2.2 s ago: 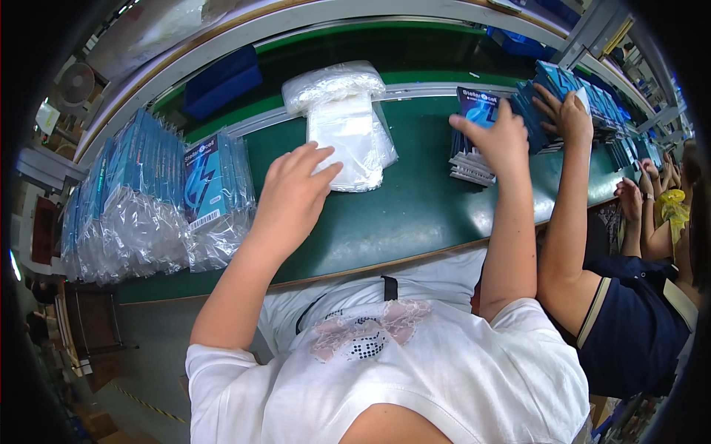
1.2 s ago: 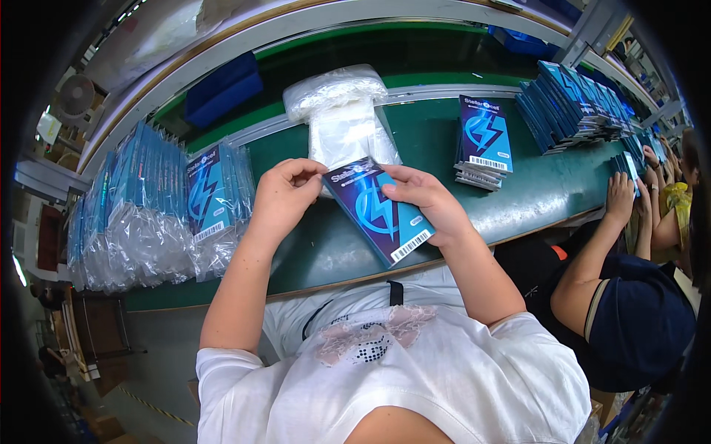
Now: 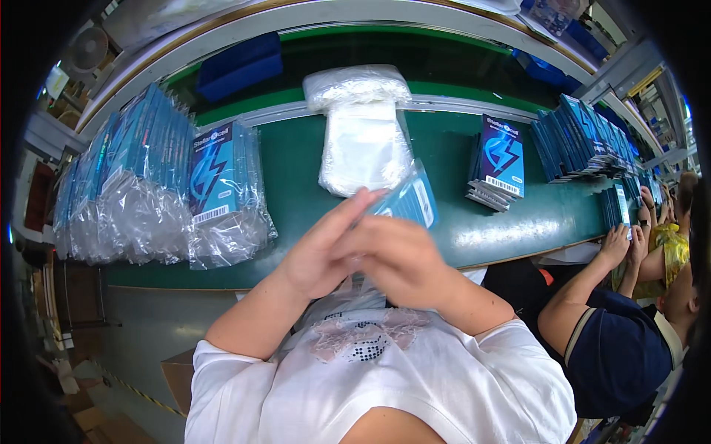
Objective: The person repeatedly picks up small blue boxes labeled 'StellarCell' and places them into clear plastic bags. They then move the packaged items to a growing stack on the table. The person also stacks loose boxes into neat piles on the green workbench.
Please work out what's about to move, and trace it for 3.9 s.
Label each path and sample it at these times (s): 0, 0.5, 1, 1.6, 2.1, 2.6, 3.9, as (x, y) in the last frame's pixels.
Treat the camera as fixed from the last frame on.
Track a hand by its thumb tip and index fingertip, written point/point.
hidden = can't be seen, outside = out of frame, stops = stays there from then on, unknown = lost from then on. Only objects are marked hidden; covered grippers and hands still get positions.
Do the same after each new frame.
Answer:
blue StellarCell box: (398, 206) (209, 164) stops
blue StellarCell box: (502, 154) (502, 154) (505, 146) (489, 169) (449, 180) (378, 196) (373, 190)
clear plastic bag: (396, 209) (212, 184) stops
left hand: (353, 199)/(390, 194) (240, 186)/(227, 156) (346, 193)/(359, 179) (343, 176)/(348, 177) (351, 168)/(355, 167) (349, 162)/(355, 150) (333, 159)/(339, 148)
right hand: (356, 263)/(341, 250) (399, 221)/(392, 197) (483, 147)/(528, 138) (509, 141)/(456, 136) (455, 171)/(424, 156) (388, 182)/(364, 158) (388, 177)/(389, 160)

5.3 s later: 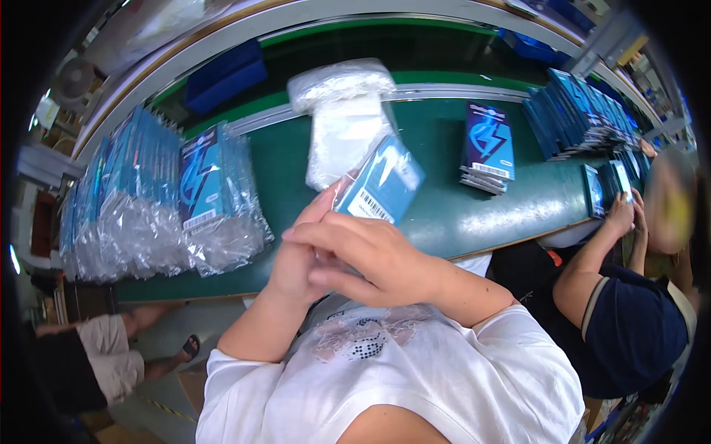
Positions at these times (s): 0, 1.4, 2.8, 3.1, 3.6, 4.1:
blue StellarCell box: (380, 186) (198, 173) (198, 173) (198, 173) hidden hidden
blue StellarCell box: (489, 140) (423, 186) (359, 163) (424, 198) (212, 151) (197, 169)
clear plastic bag: (375, 191) (204, 193) (204, 193) (204, 193) hidden hidden
clear plastic bag: (344, 139) (355, 148) (357, 150) (423, 199) (215, 174) (203, 188)
left hand: (330, 206)/(352, 180) (331, 160)/(340, 149) (333, 178)/(347, 160) (339, 187)/(379, 190) (216, 176)/(196, 141) (317, 185)/(324, 153)
right hand: (320, 283)/(297, 237) (440, 148)/(406, 148) (370, 209)/(398, 118) (382, 213)/(370, 201) (404, 206)/(396, 171) (462, 137)/(510, 123)

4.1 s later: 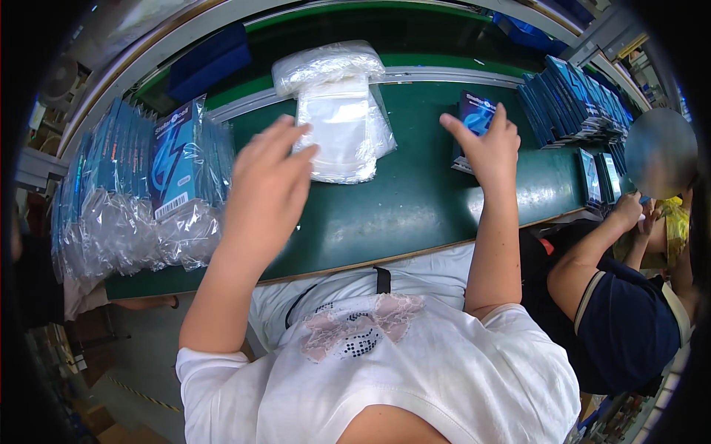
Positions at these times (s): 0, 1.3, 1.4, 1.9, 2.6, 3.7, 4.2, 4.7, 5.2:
clear plastic bag: (338, 133) (338, 133) (338, 133) (338, 133) (338, 133) (338, 133) (338, 133) (338, 133) (352, 127)
bundle of clear plastic bags: (328, 65) (322, 68) (323, 68) (323, 67) (392, 34) (329, 34) (326, 47) (327, 66) (327, 66)
left hand: (299, 171)/(306, 138) (383, 192)/(384, 147) (384, 190)/(385, 150) (385, 181)/(377, 139) (383, 176)/(367, 134) (369, 177)/(361, 133) (369, 175)/(362, 134) (367, 178)/(359, 130) (329, 153)/(339, 143)
right hand: (453, 121)/(503, 108) (346, 83)/(331, 45) (346, 82)/(327, 49) (352, 76)/(342, 54) (423, 27)/(419, 48) (363, 37)/(364, 28) (360, 30)/(361, 26) (387, 69)/(391, 42) (468, 126)/(510, 104)

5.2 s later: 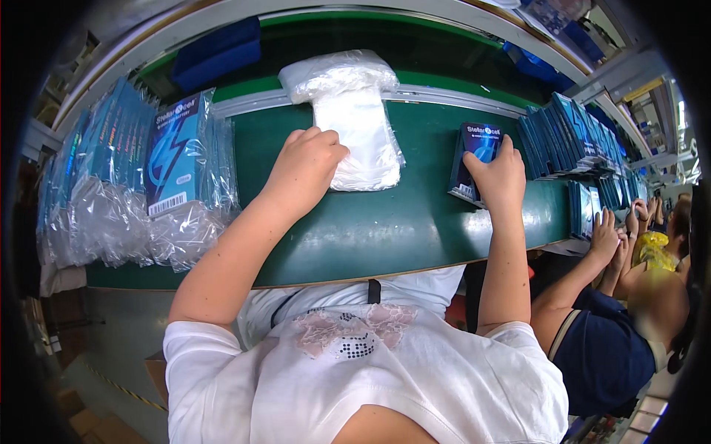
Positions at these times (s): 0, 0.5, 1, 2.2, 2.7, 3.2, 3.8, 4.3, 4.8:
blue StellarCell box: (480, 159) (386, 206) (383, 216) (358, 198) (379, 219) (168, 150) (167, 145) (175, 126) (180, 123)
clear plastic bag: (358, 142) (356, 131) (355, 136) (345, 166) (374, 223) (173, 176) (171, 171) (182, 149) (185, 146)
stack of bagged blue boxes: (193, 181) (193, 181) (193, 181) (193, 181) (193, 181) (193, 181) (193, 181) (193, 156) (195, 156)
left hand: (330, 164)/(342, 156) (342, 154)/(356, 145) (335, 156)/(335, 148) (336, 185)/(349, 168) (329, 223)/(356, 193) (199, 172)/(187, 139) (189, 275)/(222, 262) (147, 186)/(206, 176) (152, 189)/(204, 182)
right hand: (468, 153)/(511, 136) (407, 191)/(381, 167) (396, 204)/(371, 170) (366, 257)/(387, 172) (335, 304)/(300, 293) (355, 266)/(341, 224) (237, 61)/(241, 92) (200, 78)/(196, 111) (208, 44)/(186, 79)

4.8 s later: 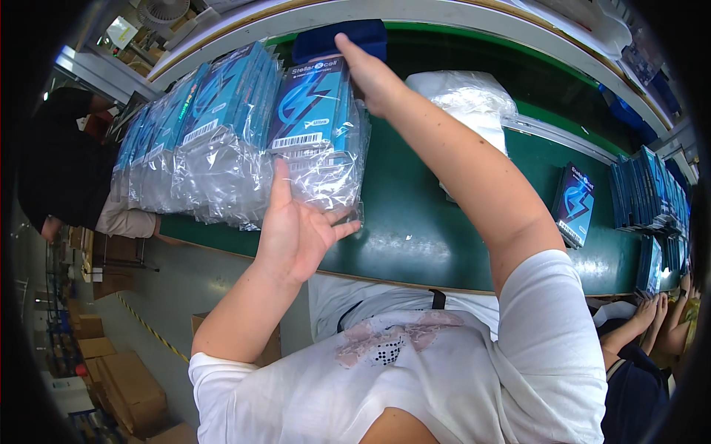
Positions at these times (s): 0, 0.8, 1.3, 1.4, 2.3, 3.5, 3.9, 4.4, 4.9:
blue StellarCell box: (308, 104) (322, 106) (332, 101) (331, 103) (324, 110) (304, 114) stops
blue StellarCell box: (575, 203) (575, 203) (575, 203) (575, 203) (575, 203) (572, 184) (572, 190) (539, 224) (483, 238)
clear plastic bag: (310, 128) (325, 136) (335, 133) (334, 135) (326, 141) (305, 142) stops
clear plastic bag: (480, 135) (480, 135) (480, 135) (480, 135) (480, 135) (480, 135) (482, 157) (472, 158) (475, 150)
stack of bagged blue boxes: (318, 139) (331, 149) (342, 144) (341, 146) (336, 151) (317, 152) stops
left hand: (278, 159)/(326, 165) (226, 219)/(237, 213) (218, 191)/(218, 187) (220, 188)/(221, 180) (240, 183)/(239, 168) (467, 199)/(481, 184) (460, 194)/(468, 185) (452, 174)/(469, 166) (441, 182)/(460, 168)
right hand: (341, 36)/(313, 64) (386, 112)/(376, 134) (379, 114)/(350, 127) (377, 115)/(347, 128) (371, 120)/(341, 128) (559, 196)/(591, 177) (556, 205)/(591, 181) (558, 207)/(519, 195) (506, 226)/(480, 191)

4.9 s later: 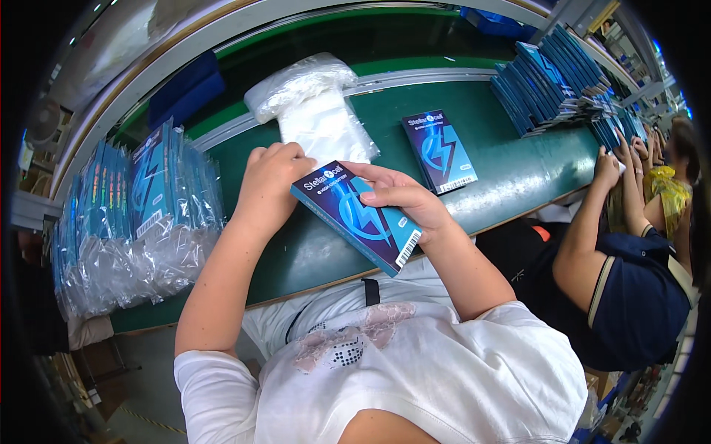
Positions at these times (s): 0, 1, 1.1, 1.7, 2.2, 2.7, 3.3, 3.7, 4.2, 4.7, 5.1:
blue StellarCell box: (358, 216) (358, 171) (360, 160) (357, 165) (322, 190) (372, 213) (148, 181) (143, 191) stops
blue StellarCell box: (440, 151) (440, 151) (440, 151) (440, 151) (440, 151) (440, 151) (440, 151) (428, 142) (422, 168) (355, 219) (347, 214)
clear plastic bag: (324, 133) (305, 140) (309, 143) (300, 145) (310, 164) (371, 217) (157, 205) (150, 212) stops
left hand: (300, 181)/(313, 159) (298, 149)/(304, 141) (294, 148)/(302, 137) (315, 169)/(321, 152) (289, 168)/(298, 152) (323, 199)/(355, 194) (162, 208)/(146, 175) (305, 199)/(308, 179) (314, 173)/(322, 157) (304, 177)/(305, 170) (302, 181)/(305, 173)
right hand: (367, 197)/(337, 172) (356, 159)/(348, 138) (361, 147)/(355, 132) (360, 142)/(363, 132) (335, 193)/(338, 171) (397, 189)/(383, 190) (380, 187)/(373, 169) (419, 164)/(447, 127) (427, 160)/(398, 150) (362, 201)/(342, 172) (354, 195)/(331, 170)

